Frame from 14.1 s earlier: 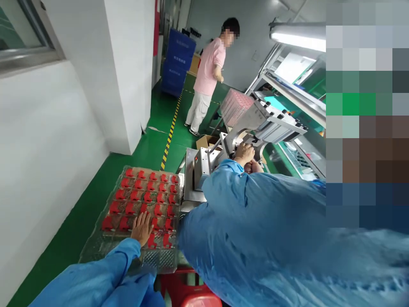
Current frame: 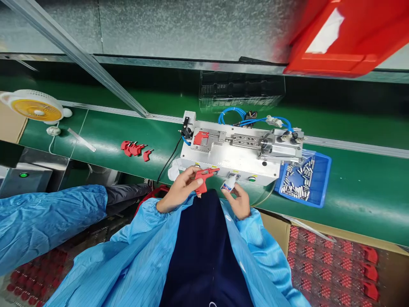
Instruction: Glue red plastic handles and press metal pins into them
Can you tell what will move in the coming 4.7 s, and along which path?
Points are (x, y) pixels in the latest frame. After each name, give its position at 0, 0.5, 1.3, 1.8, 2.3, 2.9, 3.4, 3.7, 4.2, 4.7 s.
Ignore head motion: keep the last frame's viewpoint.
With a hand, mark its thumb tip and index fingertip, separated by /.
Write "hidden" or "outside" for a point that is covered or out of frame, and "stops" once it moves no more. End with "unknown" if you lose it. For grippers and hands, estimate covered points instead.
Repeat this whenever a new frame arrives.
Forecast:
red plastic handle: (202, 179) (211, 179) (211, 178) (211, 178) (211, 177) (211, 177) (205, 176) (209, 182) (210, 186) (203, 178)
white glue bottle: (229, 184) (277, 192) (269, 191) (269, 191) (270, 189) (268, 189) (248, 196) (243, 194) (244, 187) (244, 187)
left hand: (205, 176)/(204, 175) (214, 179)/(212, 175) (213, 178)/(214, 172) (214, 177)/(213, 172) (214, 177)/(214, 172) (215, 177)/(214, 173) (210, 175)/(207, 171) (216, 182)/(212, 177) (219, 188)/(210, 180) (209, 176)/(205, 171)
right hand: (221, 186)/(222, 184) (268, 191)/(267, 179) (261, 183)/(258, 180) (261, 182)/(259, 179) (264, 181)/(261, 178) (262, 182)/(260, 179) (243, 198)/(245, 195) (239, 195)/(240, 189) (297, 189)/(297, 189) unknown

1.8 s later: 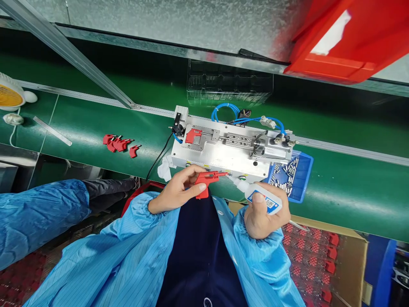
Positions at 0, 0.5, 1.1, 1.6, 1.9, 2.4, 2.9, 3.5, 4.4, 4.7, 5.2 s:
red plastic handle: (204, 182) (204, 181) (204, 181) (200, 179) (204, 186) (206, 190) (197, 180) (182, 150) (182, 149) (204, 134) (202, 135)
red plastic handle: (192, 136) (192, 136) (192, 136) (192, 136) (192, 136) (192, 136) (192, 136) (192, 136) (216, 136) (219, 157) (218, 156)
white glue bottle: (262, 197) (263, 196) (261, 196) (238, 195) (233, 190) (233, 185) stops
left hand: (207, 184)/(206, 176) (207, 183)/(207, 176) (209, 183)/(207, 177) (202, 179)/(200, 173) (209, 186)/(205, 179) (212, 192)/(202, 181) (202, 180)/(197, 171) (184, 146)/(187, 144) (184, 147)/(188, 140) (200, 134)/(204, 131) (197, 135)/(201, 136)
right hand: (256, 190)/(253, 184) (258, 189)/(255, 184) (256, 190)/(253, 184) (234, 197)/(236, 193) (230, 192)/(231, 186) (282, 185)/(283, 185) unknown

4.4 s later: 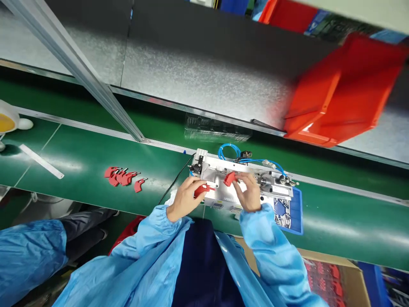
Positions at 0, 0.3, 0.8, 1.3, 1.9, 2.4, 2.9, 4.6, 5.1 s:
red plastic handle: (201, 190) (215, 173) (213, 174) (209, 172) (205, 176) stops
red plastic handle: (230, 178) (228, 194) (226, 193) (225, 192) (225, 192) (225, 192) (229, 198) hidden hidden
left hand: (202, 188)/(206, 181) (213, 173)/(215, 171) (210, 175)/(212, 175) (209, 178)/(211, 174) (197, 202)/(198, 201) (199, 203)/(199, 204) (223, 199)/(226, 196) unknown
right hand: (232, 179)/(230, 177) (233, 194)/(229, 193) (232, 193)/(227, 191) (254, 210)/(249, 206) (250, 212)/(252, 203) (251, 212)/(252, 205) (251, 211)/(254, 200) outside unknown

